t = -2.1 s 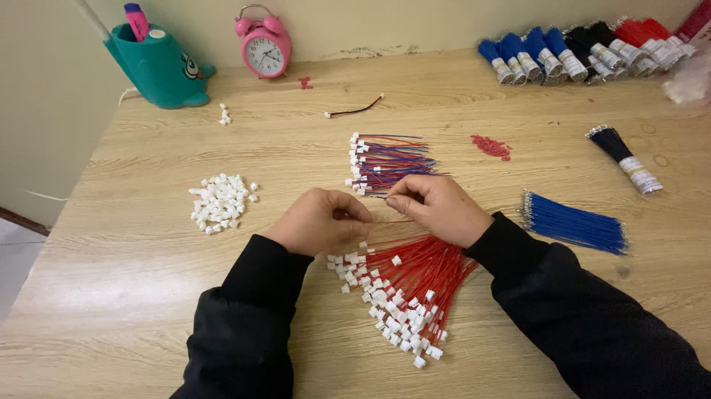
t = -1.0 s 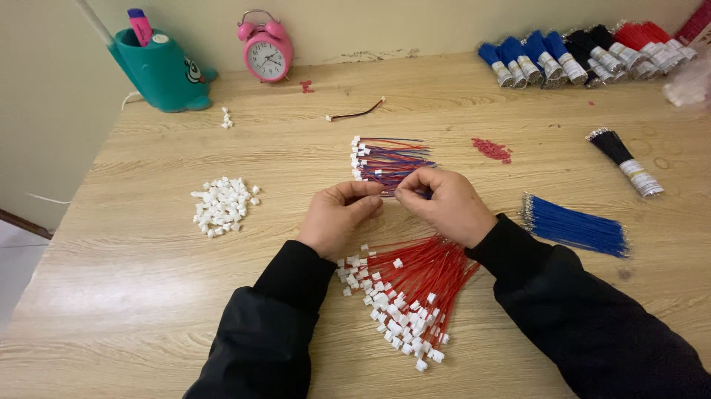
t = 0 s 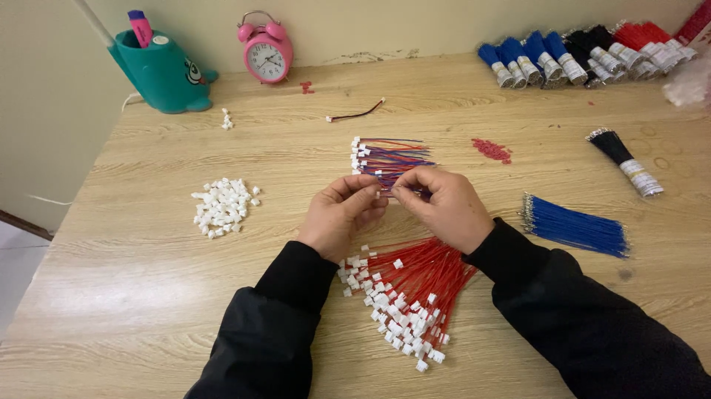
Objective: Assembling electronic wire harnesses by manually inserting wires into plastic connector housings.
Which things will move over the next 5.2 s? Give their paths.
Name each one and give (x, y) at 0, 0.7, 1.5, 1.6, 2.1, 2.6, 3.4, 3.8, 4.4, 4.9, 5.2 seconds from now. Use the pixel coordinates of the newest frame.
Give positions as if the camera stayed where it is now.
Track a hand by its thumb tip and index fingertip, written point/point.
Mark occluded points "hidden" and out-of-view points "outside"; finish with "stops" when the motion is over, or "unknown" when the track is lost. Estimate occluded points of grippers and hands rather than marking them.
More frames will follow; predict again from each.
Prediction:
red wire with white connector: (387, 197) (385, 200) (389, 198) (389, 198) (390, 200) (383, 180) hidden hidden hidden hidden hidden
red wire with white connector: (396, 244) (396, 244) (396, 244) (396, 244) (396, 244) (396, 244) (399, 233) (394, 190) (392, 182) (412, 205) (411, 209)
single blue wire: (389, 191) (390, 196) (393, 195) (394, 195) (393, 197) (388, 174) hidden hidden hidden hidden hidden
single blue wire: hidden hidden hidden hidden hidden hidden (390, 196) (387, 174) (389, 173) (388, 178) (389, 179)
left hand: (375, 191)/(374, 181) (377, 203)/(374, 185) (382, 200)/(376, 185) (382, 201)/(376, 185) (387, 204)/(381, 187) (365, 194)/(365, 166) (367, 233)/(368, 226) (369, 199)/(369, 188) (373, 182)/(371, 167) stops
right hand: (398, 191)/(394, 187) (397, 199)/(395, 196) (402, 200)/(400, 195) (400, 199)/(399, 196) (397, 200)/(395, 199) (404, 175)/(398, 170) (398, 193)/(397, 198) (402, 163)/(400, 163) (400, 173)/(395, 172) (393, 179)/(389, 177) (393, 179)/(396, 182)

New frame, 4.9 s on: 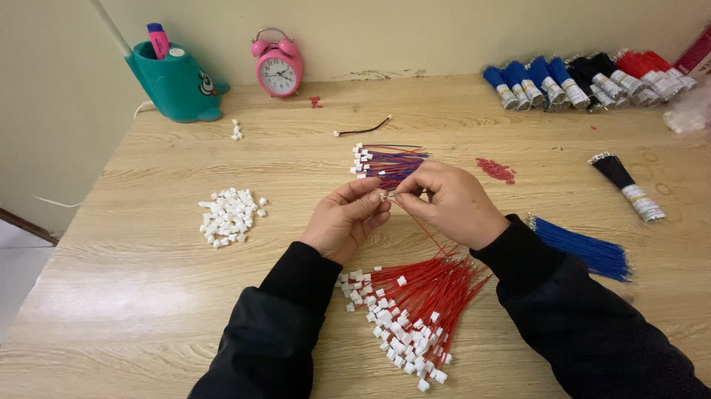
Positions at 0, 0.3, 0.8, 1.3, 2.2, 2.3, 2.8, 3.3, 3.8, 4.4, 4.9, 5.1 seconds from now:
bunch of blue wires: hidden hidden hidden (576, 238) (565, 216) (562, 215) (569, 210) (652, 157) (527, 194) (410, 228) (438, 220) (436, 219)
red wire with white connector: (417, 223) (415, 227) (409, 205) (409, 208) (397, 208) stops
single blue wire: (393, 194) (395, 196) (398, 190) (414, 192) (401, 197) stops
left hand: (378, 197)/(378, 183) (379, 197)/(377, 185) (381, 197)/(375, 185) (403, 206)/(411, 185) (612, 341)/(570, 253) (612, 333)/(576, 244) (626, 322)/(588, 236) (642, 303)/(583, 223) (469, 150)/(466, 142) (354, 278)/(352, 259) (388, 259)/(380, 246) (393, 265)/(388, 259)
right hand: (400, 197)/(396, 195) (400, 197)/(403, 200) (418, 183)/(415, 173) (569, 243)/(574, 222) (571, 229)/(570, 231) (572, 228)/(570, 225) (576, 222)/(572, 221) (653, 161)/(640, 186) (455, 195)/(449, 204) (398, 238)/(399, 239) (430, 228)/(431, 234) (428, 228)/(427, 229)

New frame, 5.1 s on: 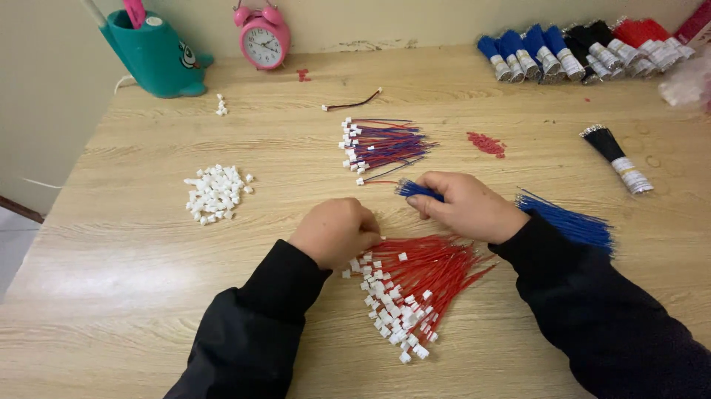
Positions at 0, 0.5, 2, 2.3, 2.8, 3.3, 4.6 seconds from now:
bunch of blue wires: (422, 192) (402, 167) (407, 163) (408, 164) (411, 159) (413, 154) (402, 169)
red wire with white connector: (407, 238) (396, 193) (396, 191) (383, 175) (386, 177) (393, 179) (384, 181)
left hand: (380, 238)/(376, 232) (383, 191)/(380, 183) (373, 172)/(376, 172) (365, 171)/(373, 162) (370, 173)/(375, 171) (368, 179)/(368, 167) (370, 181)/(370, 166)
right hand: (414, 201)/(414, 202) (394, 173)/(390, 178) (384, 173)/(387, 171) (384, 170)/(383, 170) (392, 168)/(391, 167) (390, 158)/(391, 164) (393, 176)/(394, 174)

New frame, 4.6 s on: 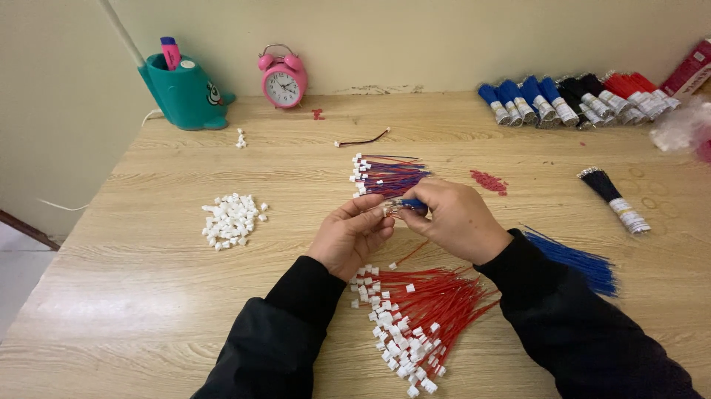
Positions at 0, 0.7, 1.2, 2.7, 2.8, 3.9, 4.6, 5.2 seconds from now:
bunch of blue wires: (412, 204) (408, 209) (427, 181) (413, 207) (414, 204) (423, 200) (414, 203) (462, 156)
red wire with white connector: (413, 252) (413, 252) (413, 252) (395, 223) (396, 222) (396, 212) (395, 212) (403, 215)
left hand: (381, 214)/(381, 200) (383, 211)/(381, 202) (371, 198)/(365, 191) (390, 211)/(390, 205) (390, 211)/(389, 205) (383, 214)/(387, 200) (384, 211)/(387, 199) (368, 206)/(369, 196)
right hand: (404, 211)/(404, 209) (403, 214)/(404, 210) (421, 183)/(415, 185) (400, 212)/(398, 219) (399, 210)/(397, 216) (402, 211)/(402, 205) (401, 214)/(405, 209) (450, 158)/(451, 176)

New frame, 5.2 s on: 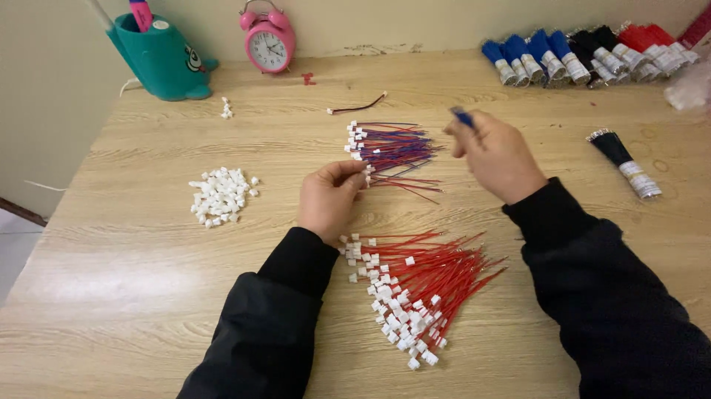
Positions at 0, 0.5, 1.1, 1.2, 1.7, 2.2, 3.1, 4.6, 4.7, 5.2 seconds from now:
bunch of blue wires: (465, 120) (467, 129) (416, 163) (411, 168) (422, 169) (421, 170) (412, 179) (412, 180) (412, 180) (421, 172)
red wire with white connector: (394, 235) (392, 234) (413, 204) (412, 203) (404, 193) (390, 183) (389, 183) hidden hidden hidden
red wire with white connector: hidden hidden (405, 240) (405, 240) (405, 240) (405, 240) (405, 240) (394, 194) (395, 194) (393, 188)
left hand: (365, 177)/(366, 166) (361, 236)/(355, 229) (382, 183)/(382, 176) (382, 181)/(382, 174) (381, 183)/(385, 176) (375, 180)/(383, 174) (381, 185)/(385, 178) (381, 188)/(381, 179) (381, 187)/(379, 180) (377, 184)/(381, 177)
right hand: (452, 122)/(453, 142) (460, 118)/(449, 124) (407, 161)/(406, 176) (404, 170)/(403, 184) (396, 176)/(396, 175) (401, 181)/(400, 176) (394, 186)/(394, 185) (394, 184)/(398, 198) (392, 184)/(395, 198) (396, 183)/(397, 179)

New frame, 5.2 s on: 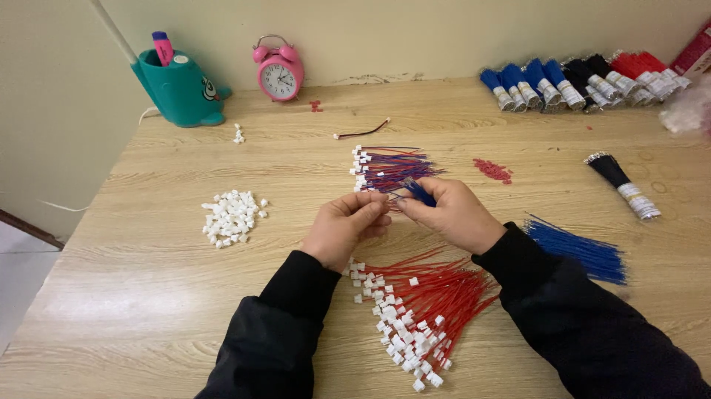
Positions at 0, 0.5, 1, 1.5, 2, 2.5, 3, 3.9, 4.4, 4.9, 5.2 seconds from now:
bunch of blue wires: (422, 194) (422, 195) (419, 196) (420, 196) (415, 198) (437, 165) (435, 165) (418, 198) (419, 196) (416, 190) (412, 198)
red wire with white connector: (413, 282) (413, 282) (413, 282) (413, 282) (413, 282) (413, 282) (415, 283) (399, 213) stops
left hand: (380, 205)/(385, 199) (378, 207)/(381, 195) (380, 206)/(380, 194) (379, 207)/(381, 195) (384, 208)/(385, 194) (368, 202)/(368, 187) (414, 291)/(419, 280) (391, 211)/(389, 200) (385, 207)/(389, 200) (380, 207)/(386, 198) (391, 204)/(392, 196)
right hand: (399, 205)/(399, 200) (404, 207)/(402, 200) (402, 208)/(403, 201) (403, 207)/(402, 202) (399, 210)/(402, 207) (422, 159)/(417, 169) (421, 160)/(419, 182) (401, 203)/(406, 214) (403, 202)/(405, 207) (405, 197)/(409, 208) (398, 202)/(406, 217)

